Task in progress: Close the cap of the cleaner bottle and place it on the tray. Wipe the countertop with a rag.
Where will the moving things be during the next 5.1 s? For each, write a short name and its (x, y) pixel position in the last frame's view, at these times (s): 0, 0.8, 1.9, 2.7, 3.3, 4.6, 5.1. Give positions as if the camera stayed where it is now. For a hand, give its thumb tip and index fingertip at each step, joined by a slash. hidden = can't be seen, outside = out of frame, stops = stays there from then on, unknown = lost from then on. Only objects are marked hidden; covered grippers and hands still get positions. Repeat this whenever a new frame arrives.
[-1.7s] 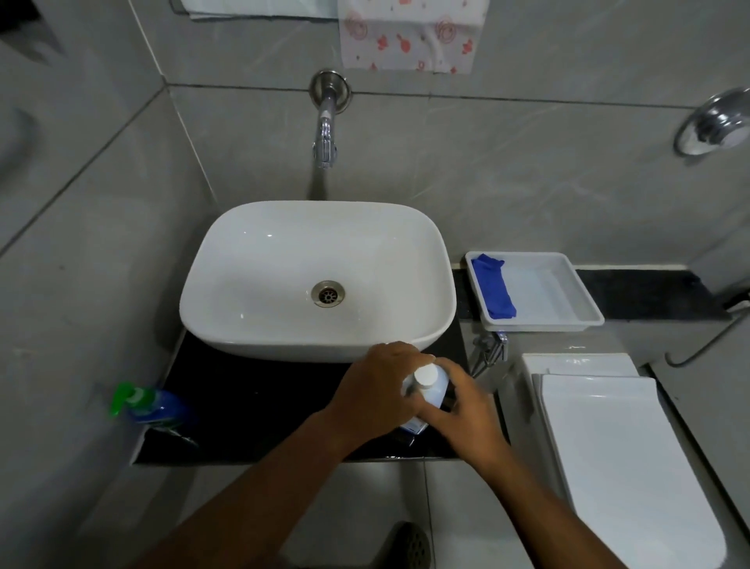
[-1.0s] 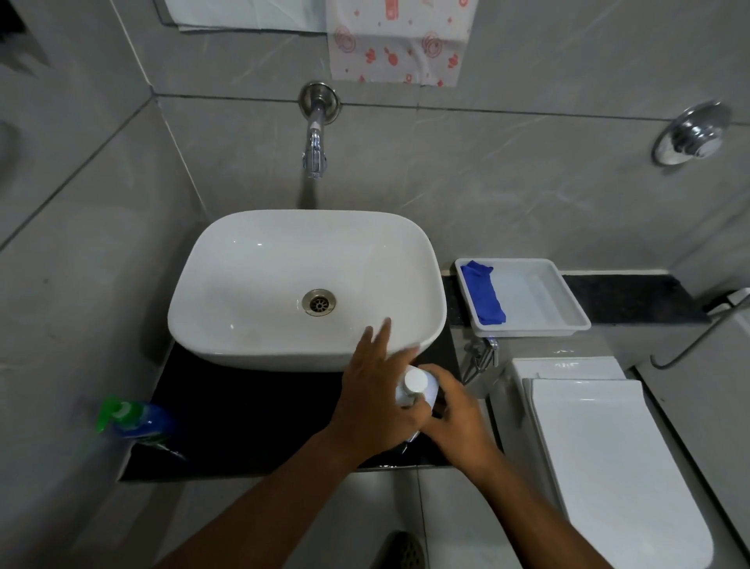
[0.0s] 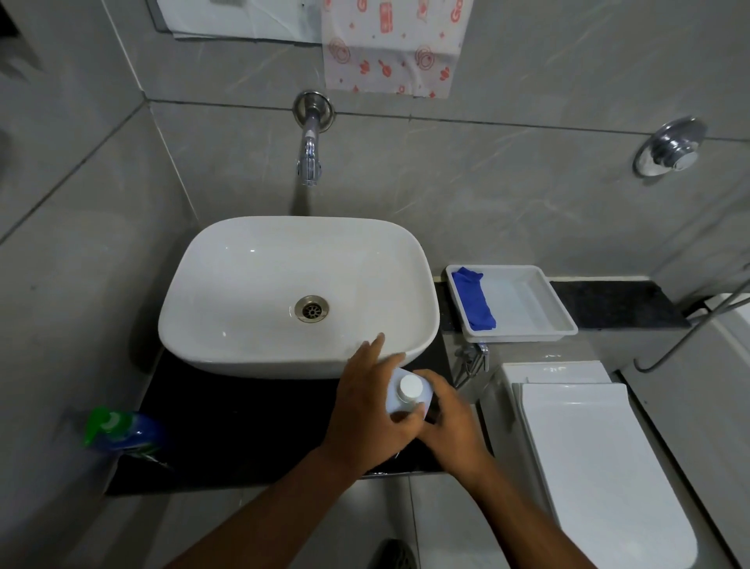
translucent bottle of blue cleaner: (408, 400) (410, 405) (534, 368) (536, 268) (530, 270) stops
white bottle cap: (410, 386) (412, 386) (576, 345) (555, 252) (545, 247) stops
blue rag: (473, 299) (473, 299) (473, 299) (473, 299) (471, 295) (422, 422) (367, 428)
left hand: (426, 411)/(403, 360) (416, 396)/(409, 371) (473, 405)/(462, 359) (489, 353)/(453, 314) (488, 346)/(453, 314) (300, 482)/(268, 439) (262, 444)/(230, 402)
right hand: (395, 411)/(408, 373) (394, 411)/(409, 370) (523, 361)/(565, 345) (528, 267)/(552, 254) (460, 294)/(467, 275) (404, 406)/(415, 377) (341, 413)/(367, 378)

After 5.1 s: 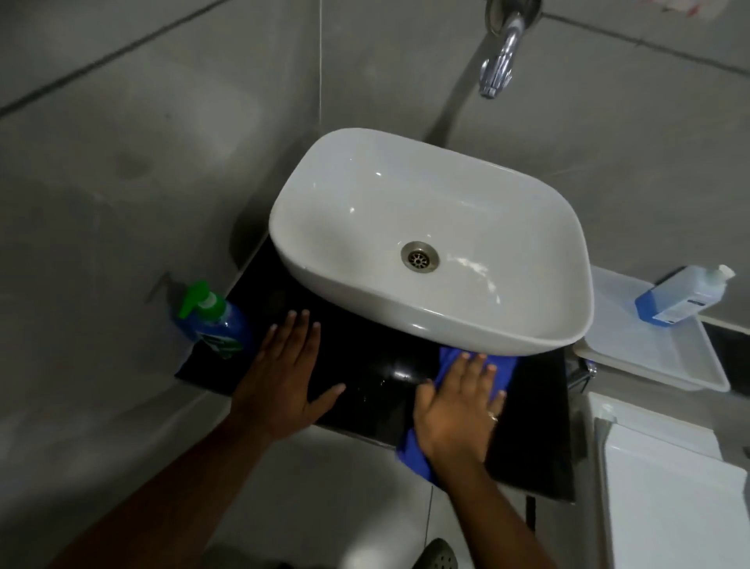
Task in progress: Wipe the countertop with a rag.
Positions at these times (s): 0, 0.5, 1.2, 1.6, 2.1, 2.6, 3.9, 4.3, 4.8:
blue rag: (455, 411) (529, 448) (528, 456) (405, 415) (541, 405) (391, 421) (452, 416) (387, 404) (308, 374)
left hand: (339, 384)/(314, 328) (326, 382)/(313, 332) (325, 381)/(313, 332) (326, 381)/(315, 329) (325, 383)/(313, 330) (325, 382)/(315, 330) (321, 382)/(318, 328) (451, 416)/(433, 367) (345, 352)/(325, 319)
right hand: (430, 382)/(468, 354) (511, 429)/(529, 394) (508, 433)/(527, 404) (382, 389)/(418, 360) (525, 376)/(554, 360) (367, 429)/(380, 380) (432, 387)/(472, 373) (492, 389)/(498, 373) (509, 411)/(528, 395)

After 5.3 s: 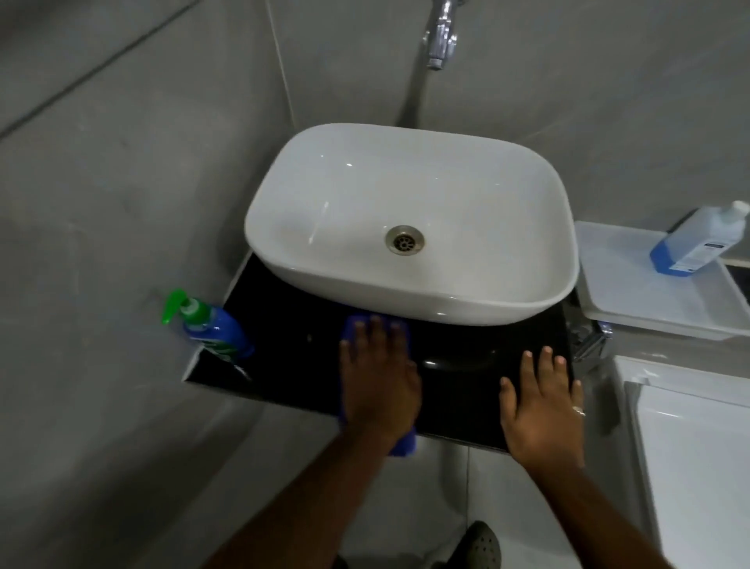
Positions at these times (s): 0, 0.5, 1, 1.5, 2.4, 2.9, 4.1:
blue rag: (377, 385) (300, 355) (410, 392) (434, 399) (518, 423) (463, 399) (598, 271)
left hand: (408, 368)/(392, 328) (320, 327)/(290, 301) (436, 369)/(415, 332) (346, 357)/(333, 329) (346, 356)/(332, 329) (349, 358)/(332, 330) (598, 333)/(582, 296)
right hand: (508, 381)/(530, 360) (508, 380)/(531, 361) (511, 380)/(531, 360) (411, 381)/(426, 346) (493, 412)/(515, 373) (445, 382)/(468, 341) (586, 265)/(593, 246)

